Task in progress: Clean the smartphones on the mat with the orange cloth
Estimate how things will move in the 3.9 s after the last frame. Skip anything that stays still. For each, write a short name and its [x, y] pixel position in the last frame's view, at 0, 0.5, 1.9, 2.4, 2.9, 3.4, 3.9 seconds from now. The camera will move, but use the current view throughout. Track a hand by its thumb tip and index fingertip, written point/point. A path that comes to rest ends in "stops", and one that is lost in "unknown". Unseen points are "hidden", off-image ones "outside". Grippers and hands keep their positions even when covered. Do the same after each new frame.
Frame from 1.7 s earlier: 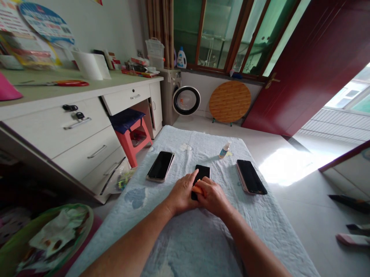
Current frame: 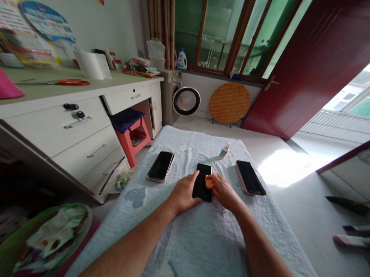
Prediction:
orange cloth: [209, 182] [210, 182] [197, 183] [207, 175] [201, 174] [204, 162] [201, 162]
left hand: [201, 202]/[201, 172] [202, 202]/[200, 172] [201, 202]/[200, 172] [201, 201]/[201, 172] [203, 202]/[202, 174] [204, 202]/[201, 179] [205, 201]/[201, 181]
right hand: [216, 189]/[206, 180] [209, 184]/[210, 178] [198, 186]/[196, 190] [208, 179]/[204, 178] [204, 177]/[200, 178] [205, 164]/[202, 163] [202, 163]/[200, 163]

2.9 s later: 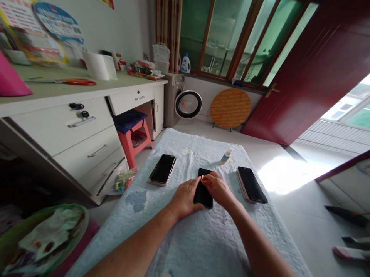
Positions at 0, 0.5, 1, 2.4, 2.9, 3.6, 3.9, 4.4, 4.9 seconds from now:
orange cloth: [203, 178] [206, 167] [203, 167] [197, 185] [204, 179] [211, 171] [205, 173] [207, 179] [208, 185]
right hand: [206, 182]/[202, 183] [207, 168]/[204, 168] [204, 167]/[201, 167] [201, 188]/[195, 191] [204, 197]/[200, 201] [213, 174]/[208, 172] [207, 178]/[200, 175] [202, 200]/[197, 206] [214, 188]/[209, 189]

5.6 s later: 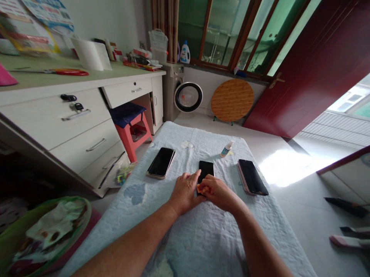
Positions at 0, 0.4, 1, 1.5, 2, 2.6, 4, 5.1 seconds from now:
orange cloth: [202, 189] [210, 194] [201, 192] [200, 193] [212, 195] [212, 179] [199, 191] [200, 192]
right hand: [207, 193]/[201, 194] [215, 195]/[210, 198] [207, 195]/[201, 196] [205, 196]/[198, 197] [220, 196]/[211, 199] [218, 183]/[212, 183] [204, 193]/[200, 195] [203, 193]/[198, 195]

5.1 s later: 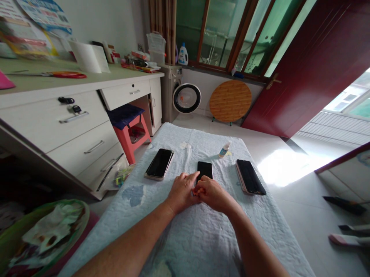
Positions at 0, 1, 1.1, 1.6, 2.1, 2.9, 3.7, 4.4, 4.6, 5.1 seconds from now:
orange cloth: [198, 192] [209, 195] [210, 196] [211, 195] [217, 191] [209, 173] [208, 178] [212, 196] [209, 191] [210, 170]
right hand: [202, 194]/[196, 196] [217, 196]/[208, 199] [217, 196]/[209, 199] [218, 196]/[211, 199] [223, 191]/[216, 193] [212, 175]/[207, 175] [212, 181]/[208, 182] [218, 198]/[211, 200] [214, 193]/[208, 194] [212, 172]/[209, 171]

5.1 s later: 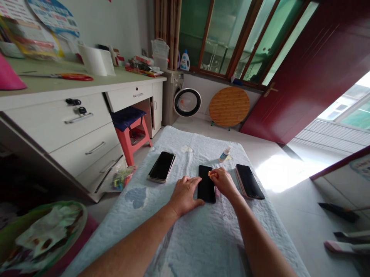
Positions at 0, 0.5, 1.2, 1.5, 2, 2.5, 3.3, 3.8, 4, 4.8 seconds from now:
orange cloth: [211, 174] [211, 165] [202, 165] [201, 163] [199, 171] [199, 187] [208, 166] [205, 182] [206, 187] [216, 166]
left hand: [205, 204]/[203, 180] [205, 205]/[203, 180] [206, 204]/[202, 180] [206, 204]/[202, 180] [205, 203]/[200, 175] [204, 202]/[199, 173] [205, 203]/[204, 182] stops
right hand: [213, 176]/[210, 175] [212, 166]/[208, 166] [203, 166]/[199, 167] [202, 163]/[199, 165] [201, 173]/[198, 176] [201, 189]/[197, 193] [208, 167]/[206, 166] [207, 184]/[202, 185] [210, 190]/[203, 190] [216, 169]/[213, 166]

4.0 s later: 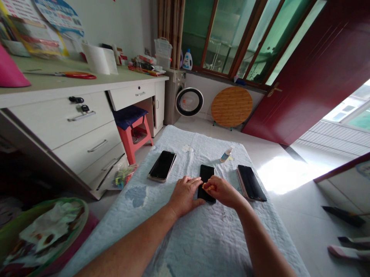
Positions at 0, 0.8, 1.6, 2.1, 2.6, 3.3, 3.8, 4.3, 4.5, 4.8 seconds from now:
orange cloth: [207, 188] [218, 166] [203, 162] [205, 163] [209, 163] [217, 173] [218, 185] [220, 195] [221, 202] [222, 206]
right hand: [210, 190]/[203, 190] [217, 169]/[214, 167] [205, 164]/[202, 163] [208, 165]/[202, 165] [210, 166]/[206, 167] [218, 175]/[215, 178] [220, 187]/[216, 189] [220, 196]/[216, 199] [221, 202]/[218, 205] [222, 207]/[216, 207]

